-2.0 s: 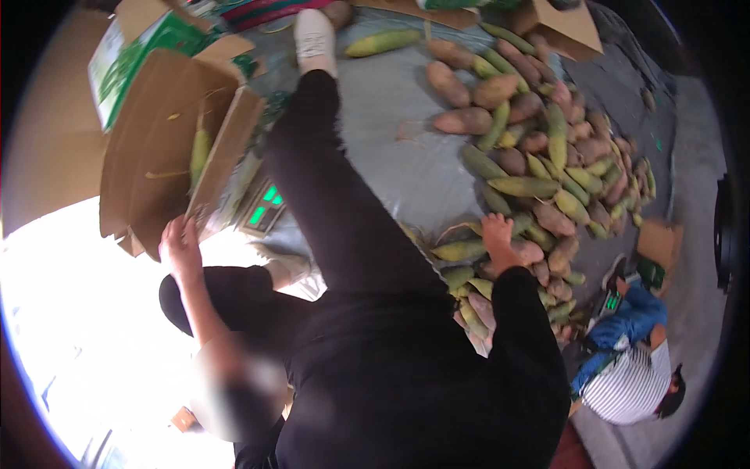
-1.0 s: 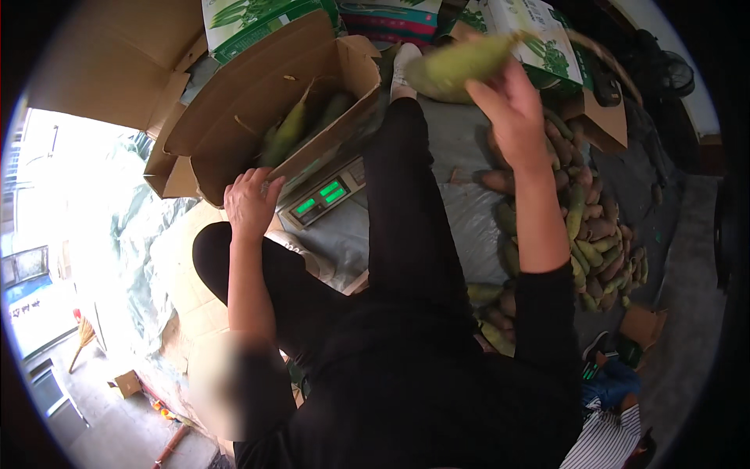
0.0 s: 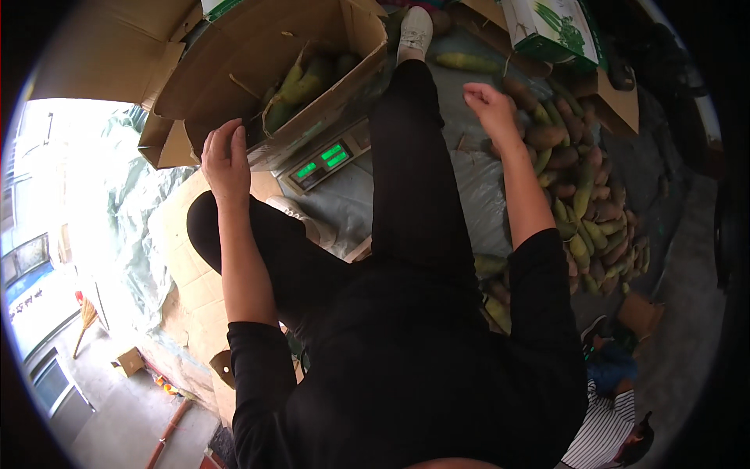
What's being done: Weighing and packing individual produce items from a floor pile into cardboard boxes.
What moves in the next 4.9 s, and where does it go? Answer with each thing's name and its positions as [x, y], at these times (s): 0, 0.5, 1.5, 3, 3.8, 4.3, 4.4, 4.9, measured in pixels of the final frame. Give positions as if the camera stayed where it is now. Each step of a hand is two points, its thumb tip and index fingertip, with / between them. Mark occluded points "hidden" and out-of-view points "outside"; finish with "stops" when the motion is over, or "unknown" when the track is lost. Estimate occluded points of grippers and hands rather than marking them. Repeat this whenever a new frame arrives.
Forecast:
green and white cardboard produce box: [277, 82] [269, 76] [240, 102] [229, 310] [223, 292] [238, 294] [240, 295] [249, 316]
left hand: [240, 130]/[239, 123] [181, 149]/[176, 156] [197, 178]/[202, 187] [287, 313]/[281, 311] [235, 338]/[235, 334] [237, 329]/[242, 331] [236, 331]/[240, 335] [228, 356]/[232, 362]
right hand: [467, 95]/[464, 87] [401, 40]/[406, 39] [337, 49]/[348, 42] [209, 230]/[208, 224] [263, 290]/[264, 289] [222, 272]/[221, 265] [219, 261]/[217, 254] [320, 85]/[315, 80]

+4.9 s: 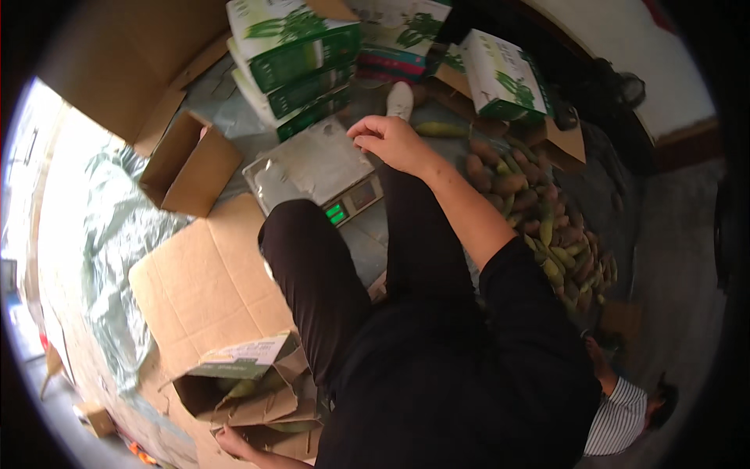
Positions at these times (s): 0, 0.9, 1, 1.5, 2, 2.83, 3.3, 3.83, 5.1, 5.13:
green and white cardboard produce box: [244, 381] [194, 389] [194, 389] [194, 389] hidden hidden hidden hidden hidden hidden
green and white cardboard produce box: [506, 77] [506, 77] [506, 77] [506, 77] [506, 77] [506, 77] [506, 77] [497, 80] [492, 80] [488, 78]
left hand: [224, 423]/[228, 429] [252, 226]/[247, 211] [260, 218]/[258, 206] [256, 213]/[254, 203] [259, 206]/[260, 195] [244, 215]/[244, 213] [239, 214]/[237, 215] [239, 210]/[236, 213] [214, 238]/[211, 240] [212, 242]/[209, 243]
right hand: [357, 141]/[350, 138] [439, 264]/[437, 264] [441, 268]/[440, 267] [440, 270]/[440, 269] [442, 258]/[443, 260] [488, 136]/[490, 133] [463, 89]/[467, 86] [512, 116]/[511, 121] [544, 75]/[543, 73] [544, 72]/[542, 69]

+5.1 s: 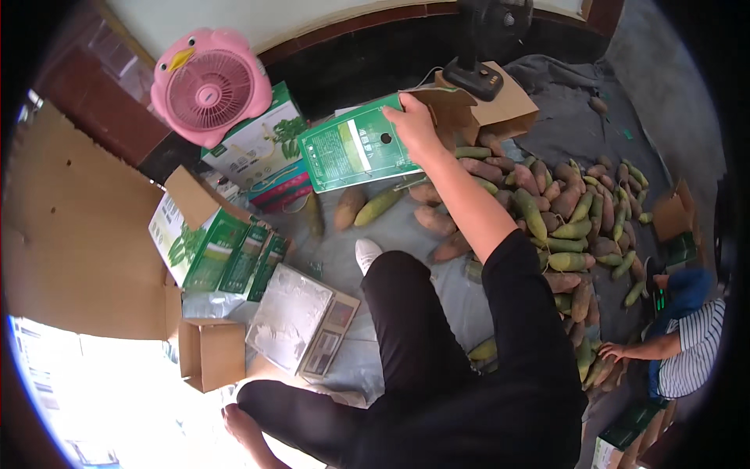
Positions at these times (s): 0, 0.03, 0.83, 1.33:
green and white cardboard produce box: [366, 143] [358, 147] [247, 298] [254, 311]
left hand: [234, 412]/[235, 411] [234, 414]/[235, 413] [240, 393]/[229, 379] [257, 376]/[239, 356]
right hand: [383, 110]/[382, 108] [378, 111]/[376, 108] [248, 355]/[246, 336] [267, 353]/[268, 352]

